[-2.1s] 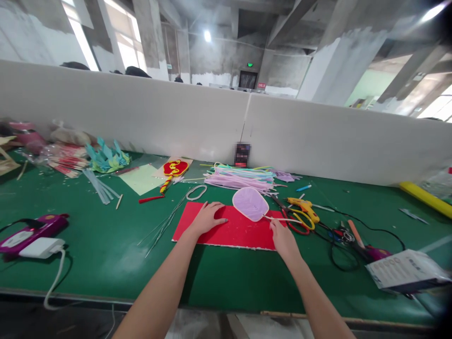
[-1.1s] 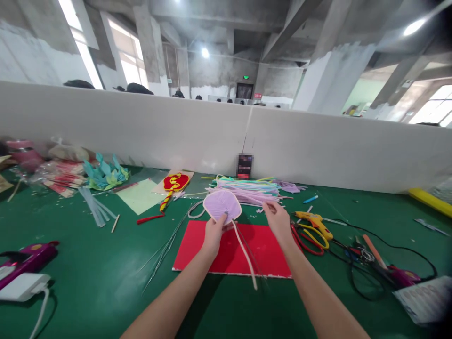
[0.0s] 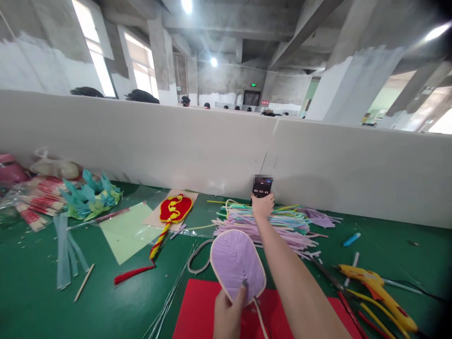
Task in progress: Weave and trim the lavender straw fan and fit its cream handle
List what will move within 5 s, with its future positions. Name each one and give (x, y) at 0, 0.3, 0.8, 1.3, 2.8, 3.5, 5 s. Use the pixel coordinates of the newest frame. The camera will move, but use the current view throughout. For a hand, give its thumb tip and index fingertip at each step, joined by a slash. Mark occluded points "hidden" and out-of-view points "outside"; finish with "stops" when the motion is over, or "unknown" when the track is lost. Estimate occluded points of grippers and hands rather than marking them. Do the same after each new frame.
lavender woven fan with cream handle: (238, 266) (238, 267) (238, 265) (237, 267) (349, 288) (377, 321) (321, 275)
left hand: (247, 283)/(249, 290) (248, 283)/(249, 290) (248, 284)/(248, 286) (259, 302)/(256, 292) outside outside outside
right hand: (261, 193)/(268, 192) (259, 194)/(268, 192) (261, 208)/(266, 199) outside outside outside (369, 321)/(363, 301)

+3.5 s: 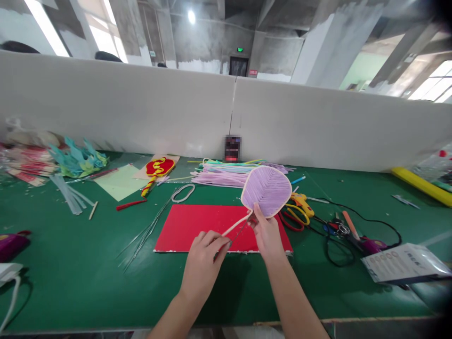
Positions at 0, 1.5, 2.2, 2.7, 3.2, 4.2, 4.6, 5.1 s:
lavender woven fan with cream handle: (266, 191) (246, 179) (244, 159) (262, 162) (271, 177) (267, 180) (274, 175) (278, 192)
scissors with red and yellow handles: (290, 216) (285, 211) (301, 213) (253, 236) (247, 237) (243, 237) (245, 238) (248, 239)
left hand: (227, 245)/(232, 244) (221, 234)/(226, 238) (207, 198)/(212, 198) (213, 206)/(218, 205) (220, 216)/(224, 215) (219, 216)/(222, 217) (219, 219)/(223, 217) (219, 221)/(220, 227)
right hand: (255, 206)/(253, 207) (288, 217)/(289, 209) (285, 215)/(289, 217) (243, 246)/(252, 245) (235, 241)/(245, 246) (233, 238)/(240, 247) (236, 241)/(248, 244) (242, 242)/(254, 245)

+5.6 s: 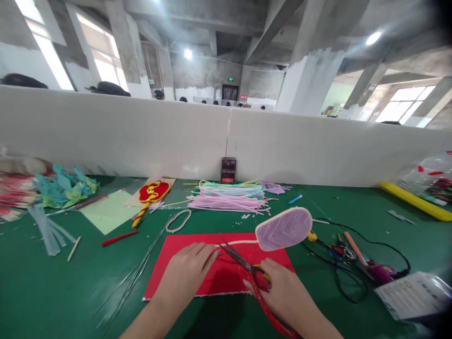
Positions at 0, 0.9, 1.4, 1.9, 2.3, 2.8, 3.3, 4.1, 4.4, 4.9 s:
lavender woven fan with cream handle: (284, 229) (249, 206) (251, 206) (242, 199) (242, 200) (244, 209) (286, 215) (254, 189) (254, 191) (270, 206)
scissors with red and yellow handles: (254, 276) (251, 288) (250, 289) (252, 288) (254, 296) (292, 236) (316, 239) (276, 265) (253, 279) (256, 278)
left hand: (214, 253)/(218, 251) (244, 251)/(244, 253) (241, 253)/(241, 256) (240, 244)/(239, 246) (237, 240)/(237, 241) (246, 249)/(248, 246) (229, 245)/(232, 256) (216, 246)/(221, 242) (215, 248)/(220, 243) (223, 256)/(227, 253)
right hand: (251, 279)/(260, 281) (249, 296)/(258, 291) (249, 299)/(260, 294) (248, 301)/(263, 296) (252, 316)/(266, 307) (272, 233)/(280, 242) (292, 223)/(299, 231) (267, 263)/(271, 278) (245, 283)/(253, 295) (248, 282)/(256, 294)

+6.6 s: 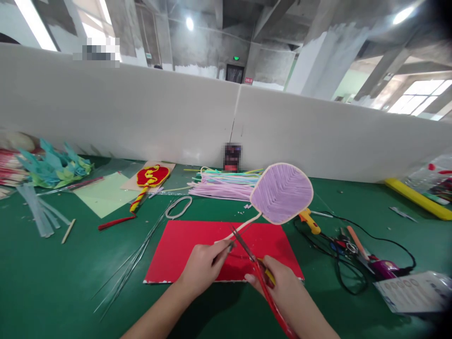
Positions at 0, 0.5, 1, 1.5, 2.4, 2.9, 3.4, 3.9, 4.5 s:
lavender woven fan with cream handle: (282, 193) (286, 193) (287, 201) (281, 201) (282, 211) (282, 212) (277, 215) (265, 214) (265, 212)
scissors with red and yellow handles: (259, 268) (260, 271) (258, 268) (257, 269) (258, 272) (257, 274) (253, 273) (248, 267) (248, 265)
left hand: (228, 249)/(234, 246) (228, 251)/(235, 246) (229, 250)/(237, 251) (229, 250)/(235, 253) (229, 253)/(230, 263) (228, 254)/(232, 261) (224, 252)/(226, 262) (220, 247)/(219, 259) (222, 245)/(224, 257)
right hand: (248, 274)/(258, 276) (250, 279)/(260, 284) (251, 280)/(254, 284) (247, 279)/(252, 280) (244, 272)/(256, 287) (247, 282)/(253, 288) (240, 295)/(247, 289) (237, 268)/(245, 290) (237, 268)/(245, 286)

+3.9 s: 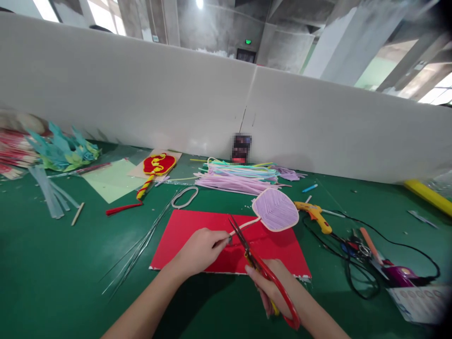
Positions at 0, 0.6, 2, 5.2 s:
lavender woven fan with cream handle: (275, 210) (276, 208) (282, 208) (294, 215)
left hand: (227, 240)/(225, 252) (229, 239)/(230, 251) (227, 240)/(225, 248) (238, 241)/(241, 247)

